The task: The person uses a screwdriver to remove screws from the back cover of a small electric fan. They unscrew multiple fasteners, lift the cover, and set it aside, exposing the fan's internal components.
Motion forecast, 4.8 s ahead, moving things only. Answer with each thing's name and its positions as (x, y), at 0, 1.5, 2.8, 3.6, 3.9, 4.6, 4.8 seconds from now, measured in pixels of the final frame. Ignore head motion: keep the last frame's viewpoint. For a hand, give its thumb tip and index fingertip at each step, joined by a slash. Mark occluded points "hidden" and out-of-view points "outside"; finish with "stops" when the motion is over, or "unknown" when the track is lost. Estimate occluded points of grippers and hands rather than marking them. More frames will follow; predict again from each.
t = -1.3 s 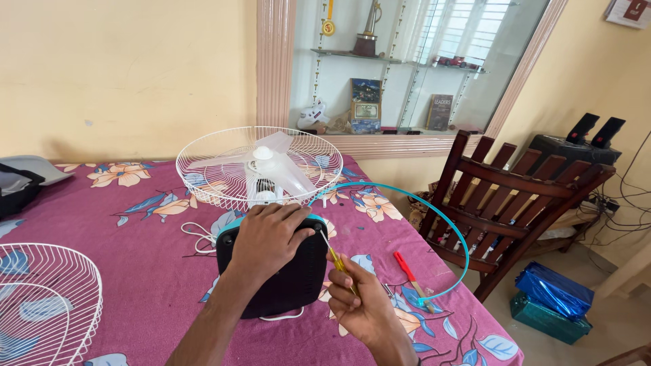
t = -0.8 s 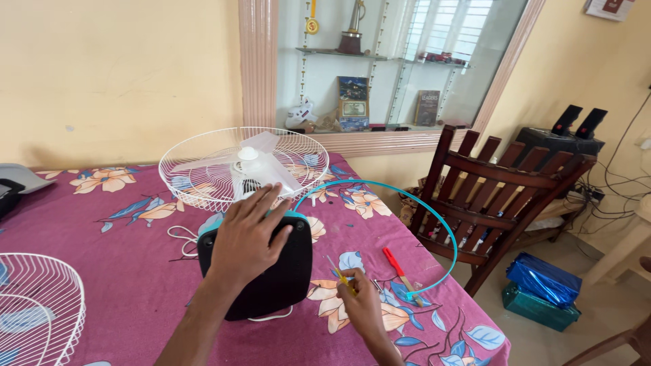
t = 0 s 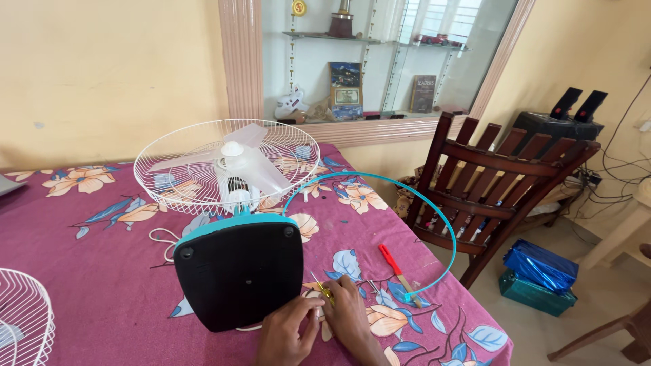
yellow-handled screwdriver: (324, 291) (332, 311) stops
small metal screw: hidden (374, 285) (350, 285) (295, 290) (289, 291) (277, 293) (277, 295)
left hand: (316, 312)/(319, 301) (311, 312)/(310, 295) (315, 312)/(315, 296) (294, 294)/(298, 286) (285, 291)/(287, 290) (251, 288)/(255, 288) (197, 289)/(196, 299)
right hand: (323, 296)/(326, 284) (377, 294)/(378, 283) (353, 291)/(352, 285) (301, 293)/(297, 288) (293, 292)/(290, 287) (280, 297)/(279, 294) (279, 299)/(278, 295)

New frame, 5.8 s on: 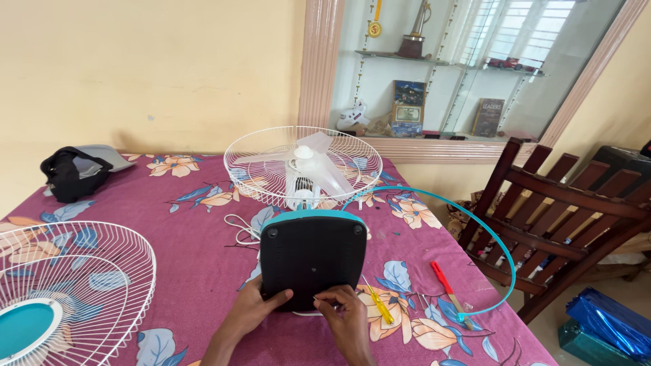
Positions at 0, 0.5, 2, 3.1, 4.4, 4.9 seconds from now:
table fan with black base: (309, 221) (312, 214) (317, 201) stops
small metal screw: (314, 298) (318, 294) hidden hidden hidden (301, 282)
left hand: (292, 292)/(285, 279) (295, 281)/(289, 271) (302, 255)/(306, 259) stops
right hand: (317, 304)/(316, 298) (321, 301)/(322, 295) (304, 288)/(306, 282) (299, 288)/(301, 282) (300, 287)/(304, 287) (307, 288)/(315, 286)

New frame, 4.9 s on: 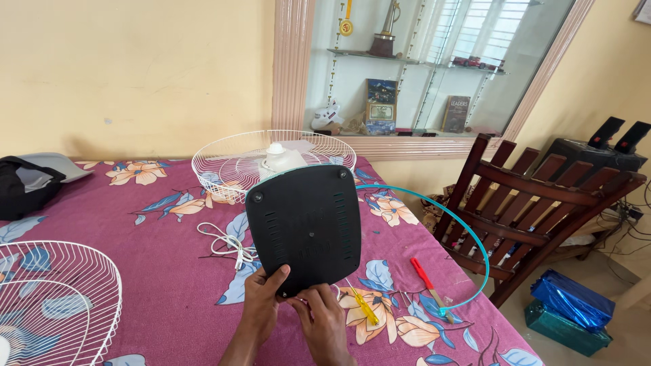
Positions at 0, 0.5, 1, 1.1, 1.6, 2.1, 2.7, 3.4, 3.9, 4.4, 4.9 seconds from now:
table fan with black base: (297, 208) (295, 208) (294, 209) (294, 208) (290, 210) (286, 211) (284, 211) (290, 208) (283, 206) (289, 208) (290, 208)
yellow-handled screwdriver: (364, 306) (364, 306) (364, 306) (364, 306) (364, 306) (370, 307) (366, 290) (312, 293) (294, 311) stops
small metal screw: (285, 295) (284, 295) (283, 296) (282, 295) (279, 296) (276, 299) (274, 300) (277, 295) stops
left hand: (284, 267)/(289, 270) (283, 268)/(289, 269) (282, 268)/(289, 267) (282, 268)/(288, 267) (278, 268)/(283, 265) (274, 270)/(278, 271) (270, 269)/(278, 268) (273, 268)/(280, 265) (268, 264)/(274, 266) (272, 265)/(278, 265) (275, 265)/(281, 267)
right hand: (291, 300)/(299, 297) (285, 301)/(286, 295) (300, 305)/(307, 304) (305, 303)/(308, 298) (382, 302)/(383, 300) (369, 314)/(374, 301) (364, 304)/(370, 285) (316, 312)/(312, 287) (303, 326)/(299, 309) (300, 327)/(297, 316) (299, 328)/(298, 315)

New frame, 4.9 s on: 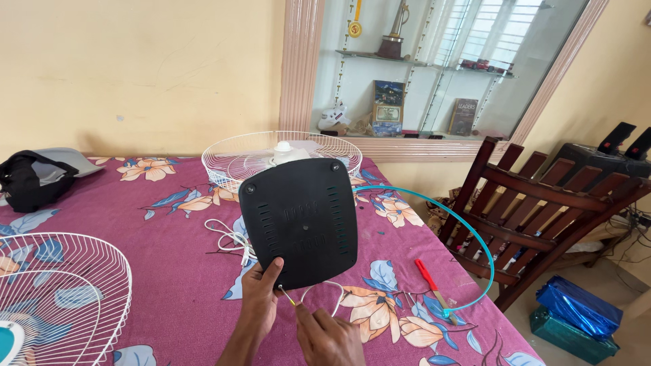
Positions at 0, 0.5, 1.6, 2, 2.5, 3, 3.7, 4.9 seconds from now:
yellow-handled screwdriver: (295, 304) (297, 311) (298, 308) (304, 314) (297, 314) (314, 308) (305, 306) (305, 307)
right hand: (301, 320)/(301, 307) (305, 316)/(298, 306) (306, 321)/(306, 310) (302, 318)/(305, 308) (306, 312)/(299, 316) (315, 314)/(313, 308) (308, 316)/(310, 305) (316, 303)/(304, 307)

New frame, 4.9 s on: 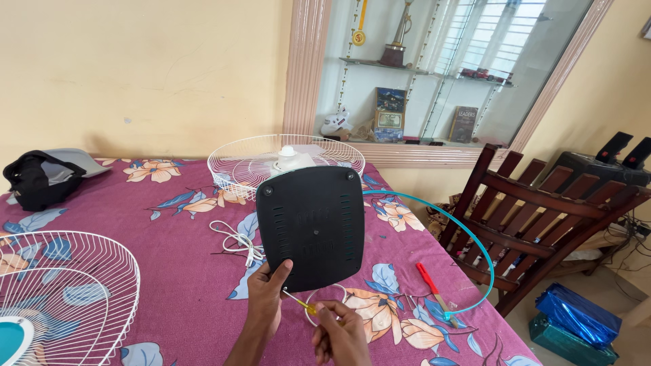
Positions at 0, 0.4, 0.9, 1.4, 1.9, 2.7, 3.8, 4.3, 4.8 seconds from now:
yellow-handled screwdriver: (310, 309) (317, 306) (314, 305) (312, 306) (302, 299) (308, 309) (310, 304) (312, 303) (304, 311)
right hand: (321, 305)/(310, 309) (321, 317)/(321, 301) (320, 317)/(319, 302) (318, 317)/(317, 306) (310, 318)/(308, 304) (308, 311)/(310, 313) (317, 316)/(316, 307) (316, 312)/(316, 302) (308, 312)/(304, 313)

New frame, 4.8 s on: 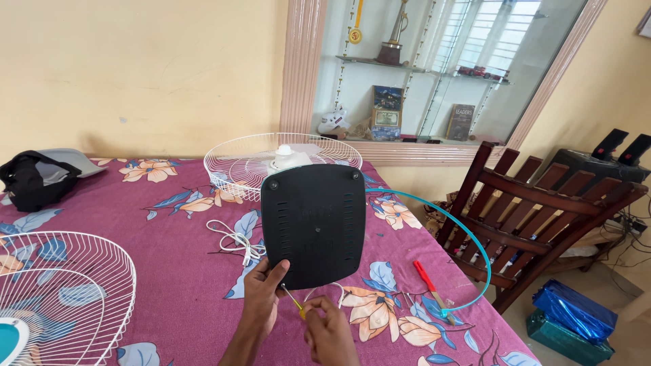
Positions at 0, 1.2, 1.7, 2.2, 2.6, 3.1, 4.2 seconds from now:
yellow-handled screwdriver: (301, 310) (318, 301) (313, 306) (307, 301) (308, 305) (300, 299) (322, 299)
right hand: (305, 311)/(302, 312) (322, 314)/(320, 297) (321, 321)/(317, 305) (315, 316)/(314, 303) (312, 318)/(314, 304) (306, 316)/(305, 300) (324, 310)/(328, 298)

